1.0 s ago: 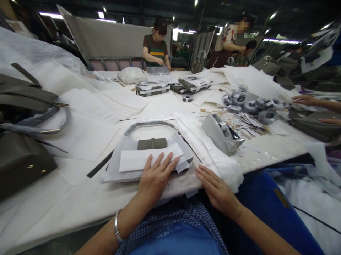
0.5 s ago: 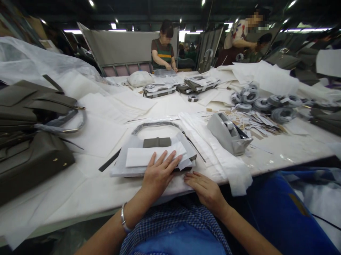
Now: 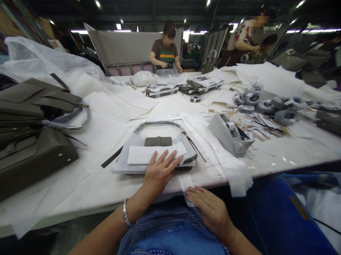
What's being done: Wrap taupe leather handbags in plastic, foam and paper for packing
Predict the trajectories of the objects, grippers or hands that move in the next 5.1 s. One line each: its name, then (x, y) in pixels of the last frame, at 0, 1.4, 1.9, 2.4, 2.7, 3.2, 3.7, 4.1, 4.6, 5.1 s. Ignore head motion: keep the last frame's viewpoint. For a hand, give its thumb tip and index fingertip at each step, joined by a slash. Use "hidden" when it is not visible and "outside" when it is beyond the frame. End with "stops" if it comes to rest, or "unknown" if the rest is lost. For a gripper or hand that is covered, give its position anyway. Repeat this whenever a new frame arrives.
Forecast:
thin white wrapping strip: (187, 186) (181, 156) (181, 154) stops
right hand: (201, 201)/(187, 198) (179, 151)/(181, 150) (224, 127)/(223, 125) unknown

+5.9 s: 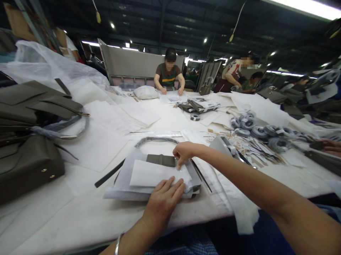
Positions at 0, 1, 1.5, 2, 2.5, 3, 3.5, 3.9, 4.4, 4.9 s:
taupe handbag wrapped in foam and paper: (157, 172) (157, 172) (157, 172) (157, 172) (159, 170) (157, 151) (159, 150) (166, 145) (174, 167) (166, 169)
thin white wrapping strip: (185, 177) (185, 177) (185, 177) (185, 177) (183, 174) (172, 144) (173, 140) (181, 133) (200, 165) hidden
thin white wrapping strip: hidden hidden hidden hidden hidden (207, 171) (189, 185) (170, 215) (169, 229) (151, 149)
left hand: (178, 194)/(185, 185) (179, 194)/(186, 185) (169, 195)/(178, 183) (140, 189)/(149, 179) (142, 195)/(150, 178) (134, 175)/(132, 159) (138, 171)/(135, 155) (144, 167)/(142, 151) (165, 185)/(172, 177) (170, 187)/(178, 179)
right hand: (177, 170)/(179, 161) (176, 160)/(173, 155) (196, 197)/(190, 183) (193, 211)/(188, 204) (161, 216)/(168, 208) (202, 180)/(200, 170) (176, 198)/(174, 193) (149, 195)/(155, 169) (172, 187)/(167, 190) (150, 148)/(153, 144)

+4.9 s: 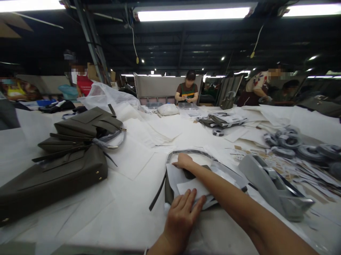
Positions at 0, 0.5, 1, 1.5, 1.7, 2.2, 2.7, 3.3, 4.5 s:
thin white wrapping strip: (175, 163) (175, 161) (175, 158) (185, 190) (187, 192) (184, 181) (183, 187) (183, 185) (189, 236)
left hand: (198, 205)/(206, 197) (198, 204)/(206, 198) (197, 205)/(206, 198) (197, 209)/(199, 200) (194, 211)/(197, 202) (193, 212)/(196, 198) (189, 213)/(196, 200) (188, 211)/(193, 198) (193, 216)/(194, 197)
right hand: (173, 162)/(175, 159) (172, 157)/(173, 157) (174, 155)/(173, 151) (195, 194)/(186, 196) (199, 196)/(190, 196) (200, 207)/(191, 207) (181, 174)/(180, 176) (203, 205)/(193, 196) (199, 233)/(187, 229)

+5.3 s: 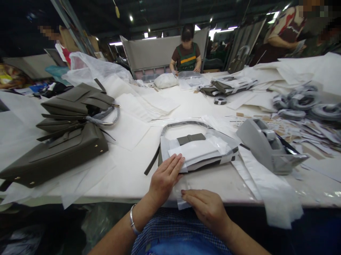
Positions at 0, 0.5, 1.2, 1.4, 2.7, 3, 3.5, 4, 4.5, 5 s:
thin white wrapping strip: (182, 195) (183, 200) (184, 202) (183, 201) (180, 161) (179, 160) stops
left hand: (181, 173)/(184, 159) (182, 172)/(183, 158) (180, 172)/(184, 159) (182, 174)/(184, 160) (174, 175)/(179, 167) (172, 177)/(180, 167) (179, 180)/(182, 167) stops
right hand: (191, 198)/(183, 197) (195, 213)/(184, 210) (198, 215)/(186, 211) (197, 211)/(184, 208) (178, 156)/(180, 158) (178, 157)/(181, 155) (198, 137)/(196, 134) (271, 137)/(274, 145) (296, 133)/(296, 139) (309, 173)/(306, 178)

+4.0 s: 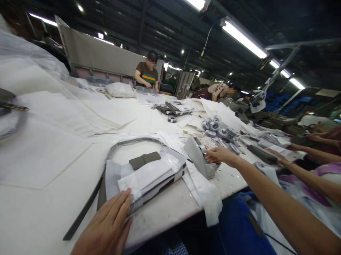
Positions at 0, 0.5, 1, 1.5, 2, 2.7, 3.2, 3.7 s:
right hand: (203, 151)/(206, 157) (215, 148)/(215, 153) (222, 175)/(221, 179) (230, 181)/(225, 179) (168, 208)/(161, 214) (132, 184)/(134, 184) (131, 182)/(132, 179) (125, 180)/(128, 168)

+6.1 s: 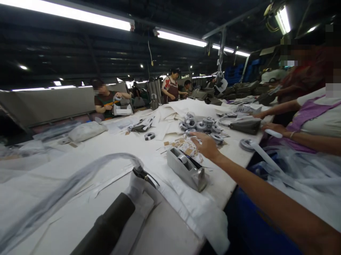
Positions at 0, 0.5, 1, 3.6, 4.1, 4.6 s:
coiled strap wrapped in plastic: hidden (217, 138) (175, 175) outside (64, 242) outside
right hand: (193, 140)/(191, 135) (213, 137)/(217, 139) (187, 165)/(174, 166) (203, 168)/(199, 165) outside unknown

